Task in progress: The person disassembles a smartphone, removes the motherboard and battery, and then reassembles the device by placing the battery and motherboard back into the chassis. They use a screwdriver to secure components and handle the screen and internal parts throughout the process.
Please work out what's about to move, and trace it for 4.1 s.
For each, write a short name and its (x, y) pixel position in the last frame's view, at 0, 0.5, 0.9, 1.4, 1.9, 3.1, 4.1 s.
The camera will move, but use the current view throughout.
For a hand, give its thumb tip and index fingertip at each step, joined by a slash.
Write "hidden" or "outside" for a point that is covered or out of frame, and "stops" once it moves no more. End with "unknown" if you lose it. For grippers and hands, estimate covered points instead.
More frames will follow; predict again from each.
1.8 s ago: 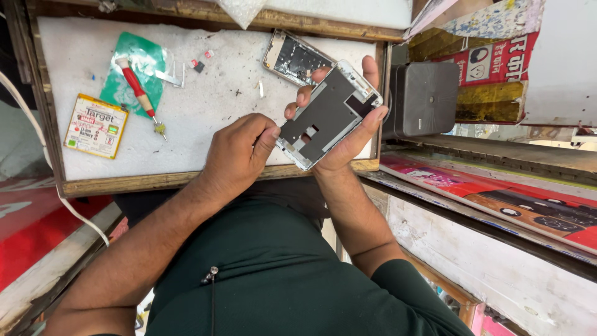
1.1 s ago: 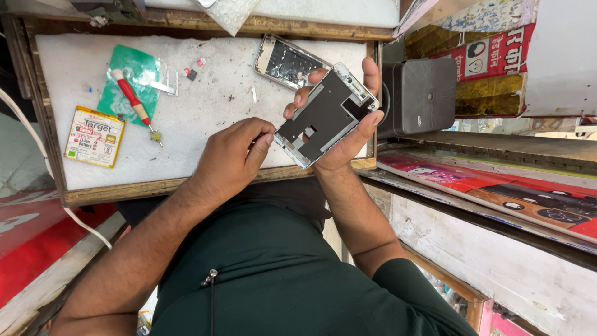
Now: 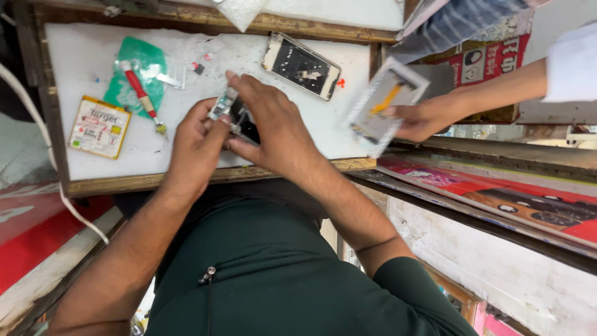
white replacement screen with orange flex cable: (384, 105) (384, 105) (355, 112) (348, 113) (309, 144) (205, 188) (88, 140)
left hand: (229, 119)/(232, 102) (221, 129)/(210, 103) (334, 147)/(342, 109) (316, 136)/(335, 111) (268, 173)/(254, 152) (223, 221)/(190, 145) (144, 186)/(80, 109)
right hand: (230, 142)/(231, 74) (299, 169)/(294, 169) (389, 155)/(373, 164) (385, 117)/(381, 107) (340, 154)/(325, 134) (243, 158)/(224, 164) (235, 147)/(222, 92)

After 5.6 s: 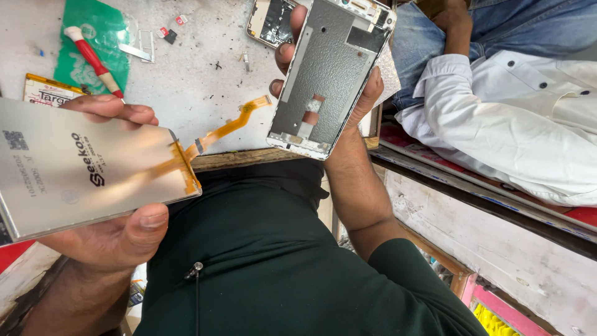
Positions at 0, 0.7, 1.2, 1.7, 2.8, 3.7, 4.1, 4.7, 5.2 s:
open smartphone chassis with motherboard: (330, 77) (332, 81) (336, 86) (361, 88) (359, 94) (370, 88) (357, 88) (324, 101) (316, 104)
white replacement screen with orange flex cable: (84, 170) (129, 178) (150, 170) (222, 111) (209, 108) stops
left hand: (146, 209)/(38, 122) (157, 250)/(165, 141) (179, 233)/(171, 134) (225, 139)/(234, 93) (294, 144)/(303, 140) (286, 124)/(293, 116) (288, 117)/(280, 122) (278, 102)/(265, 115) (274, 95)/(258, 108)
right hand: (378, 76)/(324, 21) (382, 77)/(322, 24) (389, 82)/(326, 26) (411, 93)/(351, 21) (367, 151)/(476, 43) (416, 121)/(404, 26) (402, 116)/(379, 30) (363, 125)/(328, 41) (360, 120)/(324, 45)

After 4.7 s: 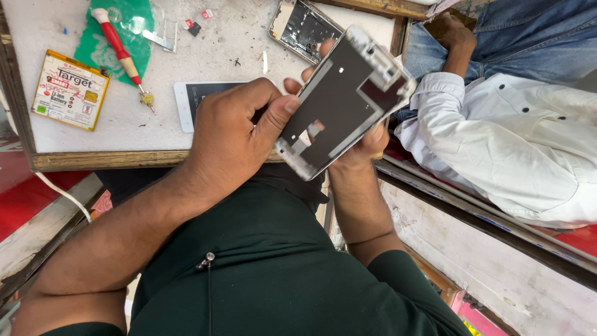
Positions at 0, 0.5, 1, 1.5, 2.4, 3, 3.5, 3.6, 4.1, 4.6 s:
open smartphone chassis with motherboard: (342, 105) (334, 107) (358, 89) (346, 87) (331, 97) stops
white replacement screen with orange flex cable: (207, 94) (207, 94) (233, 104) (201, 57) (285, 116) (288, 118) (282, 117) (280, 118) (275, 118) (274, 120)
left hand: (293, 102)/(277, 114) (287, 96)/(270, 107) (222, 126)/(245, 86) (216, 136)/(151, 48) (271, 167)/(246, 100) (275, 167)/(277, 103) (274, 165)/(273, 102) (273, 163)/(272, 101) (271, 164)/(269, 101) (271, 167)/(271, 104)
right hand: (374, 133)/(346, 49) (370, 128)/(341, 53) (387, 98)/(394, 25) (375, 98)/(391, 19) (337, 129)/(355, 51) (328, 142)/(350, 64) (322, 138)/(343, 67) stops

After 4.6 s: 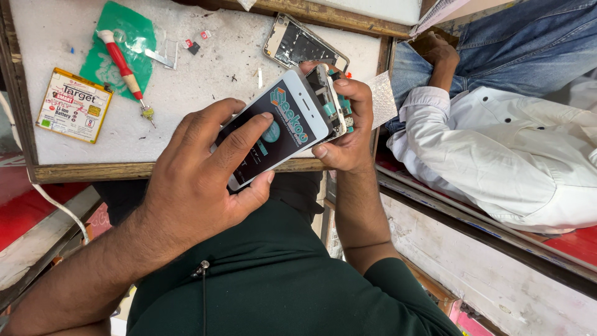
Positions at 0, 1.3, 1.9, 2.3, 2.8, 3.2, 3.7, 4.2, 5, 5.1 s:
open smartphone chassis with motherboard: (324, 107) (325, 112) (325, 116) (317, 115) (295, 115) (305, 112) (302, 110) (300, 108) (295, 73) (295, 74)
white replacement screen with orange flex cable: (270, 130) (272, 126) (278, 125) (287, 114) (278, 101) (285, 96) (287, 89) (288, 86) (279, 39) (279, 41)
left hand: (267, 177)/(266, 116) (271, 173)/(265, 112) (276, 171)/(277, 114) (281, 162)/(277, 103) (276, 147)/(272, 88) (283, 152)/(277, 93) (246, 144)/(256, 122) (245, 137)/(244, 114) (278, 87)/(281, 88) (281, 93)/(281, 90)
right hand: (313, 146)/(334, 82) (307, 145)/(326, 87) (305, 150)/(347, 63) (302, 141)/(341, 52) (298, 122)/(331, 39) (302, 107)/(312, 42) (313, 78)/(313, 33) (326, 74)/(324, 32) (346, 32)/(290, 21) (346, 36)/(292, 22)

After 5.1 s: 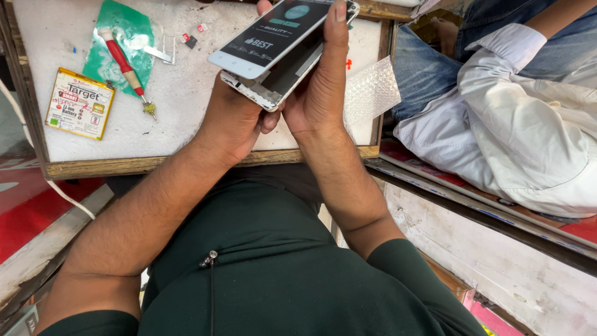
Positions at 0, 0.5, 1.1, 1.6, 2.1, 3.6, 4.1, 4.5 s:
open smartphone chassis with motherboard: (294, 63) (303, 74) (304, 70) (300, 79) (265, 88) (260, 171) (259, 174) (254, 177)
white replacement screen with orange flex cable: (276, 30) (288, 41) (296, 60) (294, 70) (265, 91) (260, 173) (259, 176) (254, 178)
left hand: (280, 83)/(280, 80) (229, 99)/(214, 69) (257, 119)/(266, 89) (280, 144)/(265, 101) (233, 131)/(246, 110) (252, 168)/(251, 133) (254, 167)/(251, 135) (255, 158)/(251, 116)
right hand: (343, 21)/(289, 10) (351, 30)/(305, 13) (348, 49)/(323, 2) (320, 67)/(340, 12) (328, 67)/(325, 21) (276, 145)/(250, 115) (278, 145)/(250, 117) (259, 169)/(246, 127)

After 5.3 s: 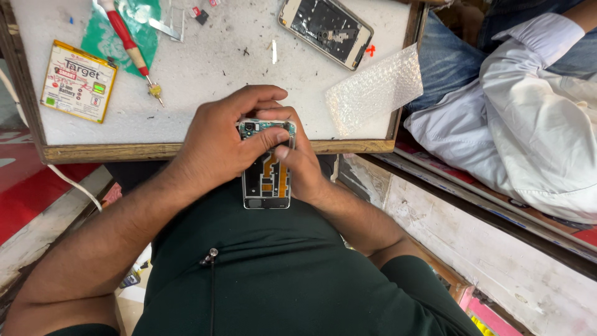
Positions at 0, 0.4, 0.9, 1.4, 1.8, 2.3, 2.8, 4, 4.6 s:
open smartphone chassis with motherboard: (267, 163) (272, 152) (273, 140) (281, 133) (279, 133) (282, 130) (281, 131) (287, 131) (278, 138)
white replacement screen with orange flex cable: (267, 165) (272, 153) (273, 142) (281, 135) (279, 135) (282, 132) (281, 133) (287, 133) (278, 140)
left hand: (285, 135)/(283, 94) (259, 125)/(259, 85) (280, 127)/(266, 67) (282, 130)/(273, 103) (282, 122)/(285, 119) (274, 129)/(280, 116) (275, 126)/(278, 110) (285, 126)/(278, 118) (274, 94)/(277, 71)
right hand: (279, 153)/(262, 119) (294, 123)/(274, 95) (301, 117)/(280, 72) (309, 109)/(291, 61) (309, 109)/(290, 67) (311, 102)/(290, 60) (307, 96)/(283, 56) (305, 92)/(276, 61) (291, 109)/(272, 64)

